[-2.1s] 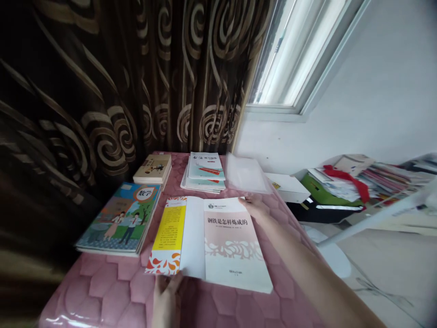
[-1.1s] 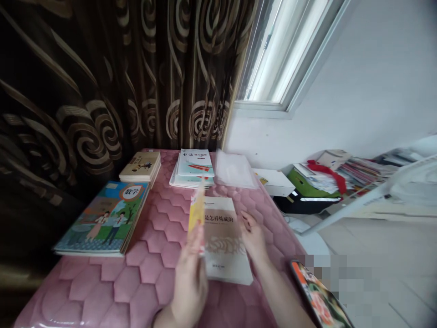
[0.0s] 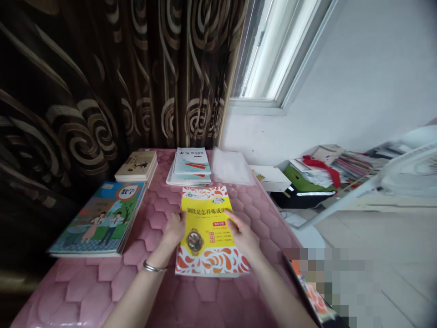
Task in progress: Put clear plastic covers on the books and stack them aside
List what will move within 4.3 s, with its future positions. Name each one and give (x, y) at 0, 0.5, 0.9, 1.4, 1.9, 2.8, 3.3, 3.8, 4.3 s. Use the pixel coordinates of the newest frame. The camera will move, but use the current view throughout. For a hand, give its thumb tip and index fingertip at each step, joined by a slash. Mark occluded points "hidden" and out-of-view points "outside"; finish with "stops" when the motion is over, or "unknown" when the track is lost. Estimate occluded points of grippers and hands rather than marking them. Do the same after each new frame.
yellow book with orange-patterned borders: (209, 230) (202, 234) (201, 234) (201, 234) (200, 234) (204, 234) (203, 234) (205, 230) (203, 214)
clear plastic book cover: (208, 230) (201, 234) (200, 234) (200, 234) (199, 234) (203, 234) (202, 234) (205, 230) (203, 210)
right hand: (227, 221)/(222, 212) (223, 228)/(221, 220) (224, 230)/(218, 221) (216, 199)/(216, 192) (203, 212)/(202, 200) (223, 227)/(224, 220) (218, 219)/(219, 223) (221, 211)/(218, 212) (225, 224)/(224, 214)

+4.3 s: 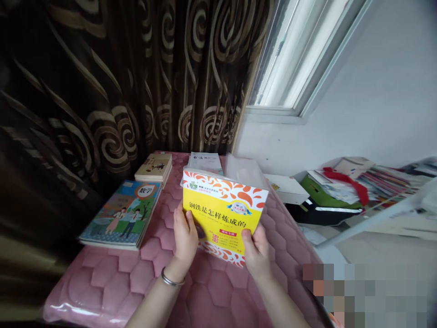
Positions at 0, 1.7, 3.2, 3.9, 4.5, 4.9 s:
yellow book with orange-patterned borders: (221, 217) (216, 205) (209, 235) stops
clear plastic book cover: (218, 213) (213, 200) (208, 204) (211, 200) stops
right hand: (243, 229)/(241, 219) (238, 211)/(236, 210) (223, 261)/(213, 250) (236, 271)/(220, 258) (249, 271)/(236, 264) (251, 258)/(242, 259)

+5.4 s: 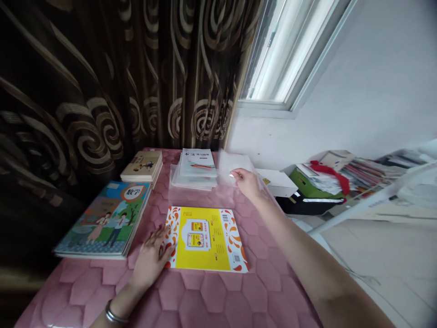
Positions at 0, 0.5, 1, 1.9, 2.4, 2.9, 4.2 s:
clear plastic book cover: (203, 186) (202, 191) (201, 198) stops
left hand: (169, 245)/(170, 228) (170, 246)/(170, 228) (170, 244)/(170, 228) (170, 266)/(178, 247) (167, 263)/(176, 255) (171, 248)/(175, 240) (204, 273)/(216, 261)

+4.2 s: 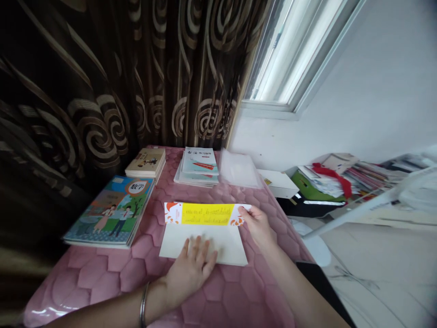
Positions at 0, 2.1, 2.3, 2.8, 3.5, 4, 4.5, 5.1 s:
yellow book with orange-patterned borders: (204, 234) (206, 242) (206, 242) (206, 243) (205, 244) (203, 239) stops
left hand: (205, 265)/(217, 254) (177, 184)/(177, 185) (181, 186)/(179, 187) (178, 200)/(177, 192) (180, 206)/(177, 190) (180, 203)/(177, 193) stops
right hand: (238, 208)/(236, 209) (180, 229)/(179, 209) (181, 230)/(180, 209) (180, 232)/(177, 213) (179, 233)/(176, 215) (198, 217)/(197, 205) (227, 204)/(236, 196) (231, 203)/(235, 196)

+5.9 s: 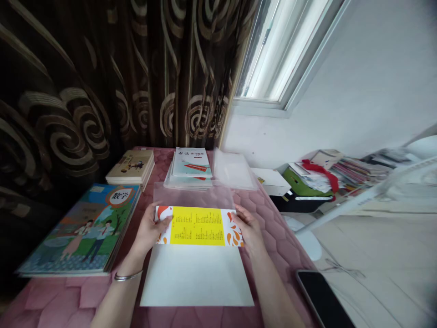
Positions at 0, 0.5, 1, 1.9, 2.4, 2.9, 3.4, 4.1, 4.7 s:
clear plastic book cover: (194, 197) (195, 196) (196, 195) (196, 191) stops
left hand: (172, 217)/(162, 204) (172, 218)/(163, 206) (170, 219)/(165, 211) (170, 218)/(168, 215) (170, 217)/(169, 214) (169, 217)/(166, 218) (169, 216)/(166, 218) (170, 216)/(168, 214) (169, 216)/(167, 214)
right hand: (231, 214)/(233, 206) (232, 212)/(233, 206) (227, 215)/(227, 221) (229, 213)/(226, 218) (229, 212)/(227, 219) (229, 214)/(226, 215) unknown

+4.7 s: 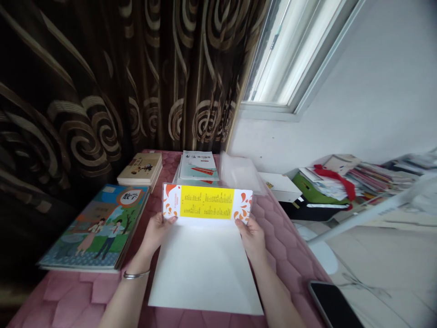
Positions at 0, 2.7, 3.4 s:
left hand: (177, 217)/(175, 215) (172, 214)/(173, 203) (171, 213)/(173, 204)
right hand: (236, 219)/(234, 215) (224, 221)/(226, 209) (192, 297)/(185, 280)

